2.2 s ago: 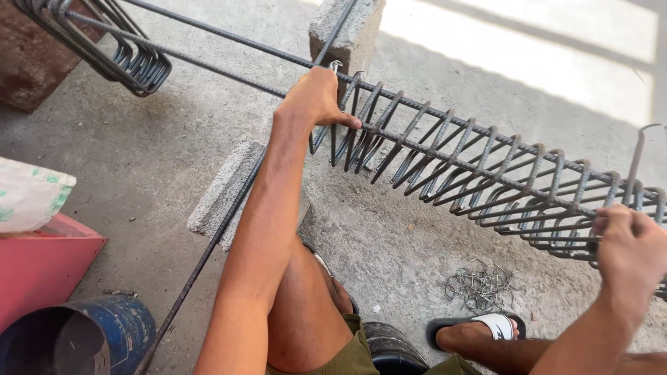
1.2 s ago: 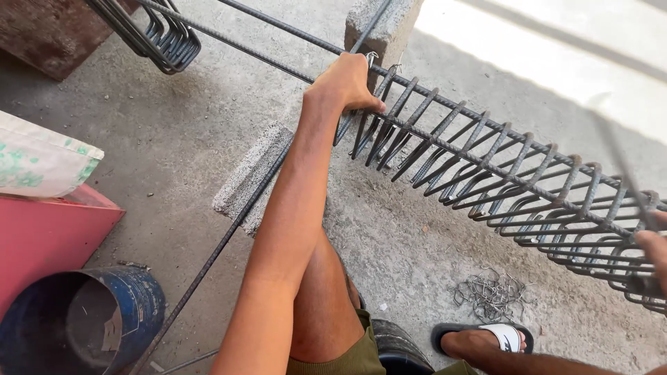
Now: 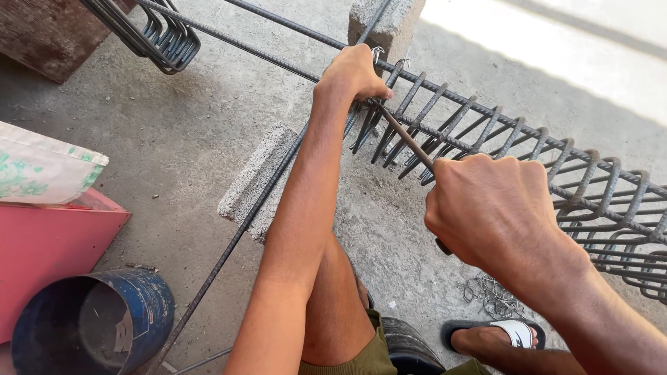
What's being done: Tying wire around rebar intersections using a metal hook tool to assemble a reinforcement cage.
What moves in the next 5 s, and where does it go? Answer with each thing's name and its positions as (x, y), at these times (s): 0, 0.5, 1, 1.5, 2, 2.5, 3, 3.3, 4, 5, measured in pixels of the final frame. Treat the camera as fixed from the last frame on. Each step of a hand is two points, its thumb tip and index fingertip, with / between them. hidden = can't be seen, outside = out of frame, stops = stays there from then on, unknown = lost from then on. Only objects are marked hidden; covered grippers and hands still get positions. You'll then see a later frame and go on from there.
metal hook tool with pipe handle: (419, 154) (406, 148) (404, 135) (411, 123) (414, 145) (396, 175) (388, 172) (388, 175) (396, 186) (404, 180)
right hand: (448, 190)/(476, 213) (429, 188)/(451, 210) (443, 171)/(464, 190) (439, 83)/(474, 103) (448, 167)/(473, 203) (405, 217)/(412, 191) (393, 202)/(408, 193) (394, 217)/(407, 189) (412, 234)/(403, 209) (430, 223)/(417, 206)

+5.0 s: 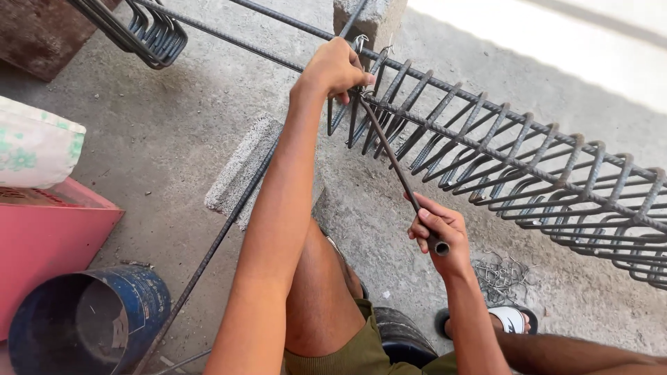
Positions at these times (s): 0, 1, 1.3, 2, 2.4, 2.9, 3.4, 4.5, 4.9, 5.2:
metal hook tool with pipe handle: (398, 171) (399, 164) (389, 191) (382, 212) (378, 219) (391, 218) (399, 224) (376, 89) (376, 90) (362, 92)
left hand: (374, 82)/(360, 88) (370, 74)/(358, 79) (382, 105)/(359, 94) (381, 100)/(366, 93) (377, 94)/(365, 89) (378, 21)/(369, 26) (392, 51)/(376, 55) (352, 79)/(351, 87) stops
right hand: (424, 213)/(411, 196) (428, 205)/(419, 186) (422, 227)/(409, 214) (413, 245)/(400, 235) (408, 252)/(396, 239) (422, 263)/(410, 245) (427, 269)/(413, 253) (366, 130)/(367, 118) (366, 132)/(367, 120) (344, 136)/(349, 124)

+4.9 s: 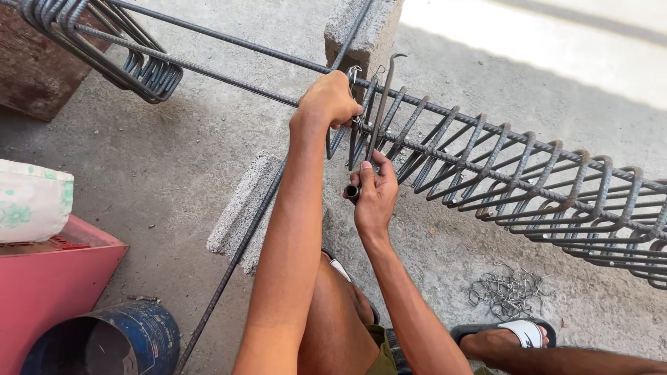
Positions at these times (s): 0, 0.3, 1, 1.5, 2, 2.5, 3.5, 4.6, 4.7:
metal hook tool with pipe handle: (377, 122) (363, 125) (404, 139) (638, 173) outside outside outside (631, 196) (619, 192)
left hand: (351, 113)/(351, 120) (350, 113)/(351, 121) (353, 104)/(346, 120) (369, 121)/(338, 135) (480, 288)/(457, 279) (479, 275)/(471, 265) (477, 290)/(477, 278) (547, 271)/(559, 264) (555, 272)/(566, 266)
right hand: (370, 164)/(370, 151) (348, 170)/(353, 156) (389, 191)/(393, 176) (644, 247)/(649, 218) outside outside outside (608, 245)/(626, 206) (602, 236)/(620, 200)

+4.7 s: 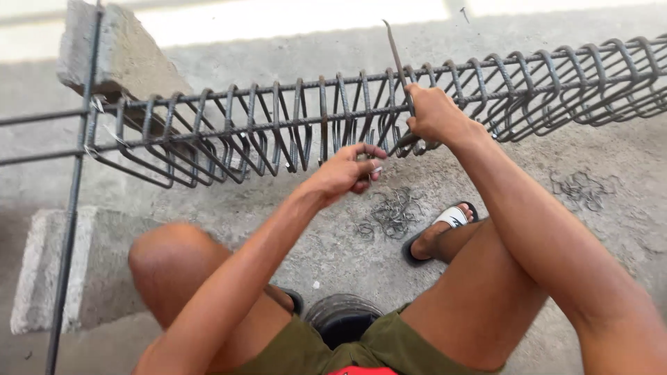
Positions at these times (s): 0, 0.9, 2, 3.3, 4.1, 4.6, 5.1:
metal hook tool with pipe handle: (403, 83) (419, 68) stops
short folded tie wire: (376, 170) (371, 119) (364, 87) (352, 122) (348, 132) (352, 134) (351, 140)
left hand: (377, 163)/(384, 155) (377, 126)/(381, 122) (353, 75)/(367, 97) (347, 108)/(339, 140) (345, 113)/(329, 150) (349, 112)/(336, 148) (347, 124)/(334, 155)
right hand: (408, 121)/(407, 89) (389, 134)/(379, 126) (374, 89)/(375, 88) (374, 131)/(371, 133) (350, 131)/(367, 165) (355, 132)/(368, 166) (357, 142)/(366, 171)

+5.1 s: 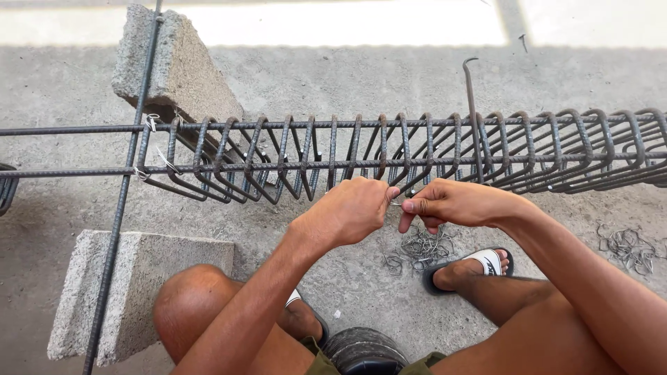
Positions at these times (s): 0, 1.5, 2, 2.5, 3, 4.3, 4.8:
short folded tie wire: (397, 203) (415, 205) (416, 217) (413, 207) (412, 211) (352, 173) (282, 166)
left hand: (397, 191)/(376, 216) (402, 197)/(376, 226) (401, 216)/(380, 245) (403, 199)/(396, 226) (408, 200)/(397, 228) (333, 155)/(325, 189) (196, 122)/(196, 139)
right hand: (403, 205)/(408, 236) (430, 206)/(452, 237) (432, 214)/(459, 237) (424, 214)/(437, 209) (425, 211)/(445, 223) (382, 188)/(381, 186) (302, 189)/(300, 179)

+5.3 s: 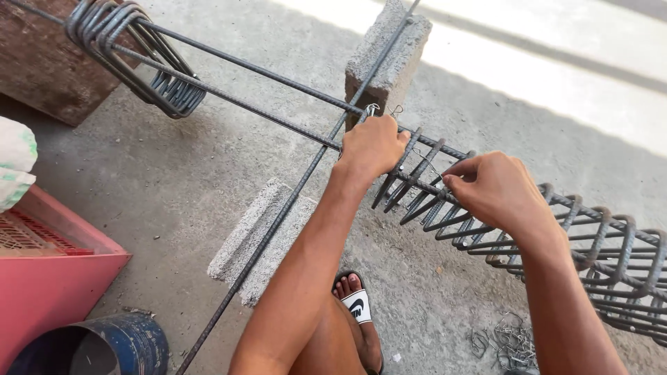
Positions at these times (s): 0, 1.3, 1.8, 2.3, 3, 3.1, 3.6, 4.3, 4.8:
short folded tie wire: (428, 165) (417, 147) (420, 147) (418, 150) hidden hidden hidden hidden hidden
left hand: (405, 138)/(390, 142) (410, 90)/(408, 93) (402, 120)/(402, 124) (404, 116)/(405, 121) (403, 117)/(406, 119) (404, 115)/(406, 120) (414, 116)/(416, 116) (406, 115)/(399, 117) (408, 112)/(406, 116)
right hand: (451, 185)/(444, 182) (425, 158)/(432, 159) (425, 155)/(435, 156) (425, 160)/(423, 154) (419, 155)/(428, 164) (422, 157)/(428, 164) (421, 150)/(431, 155) (418, 153)/(417, 155) (422, 147)/(418, 152)

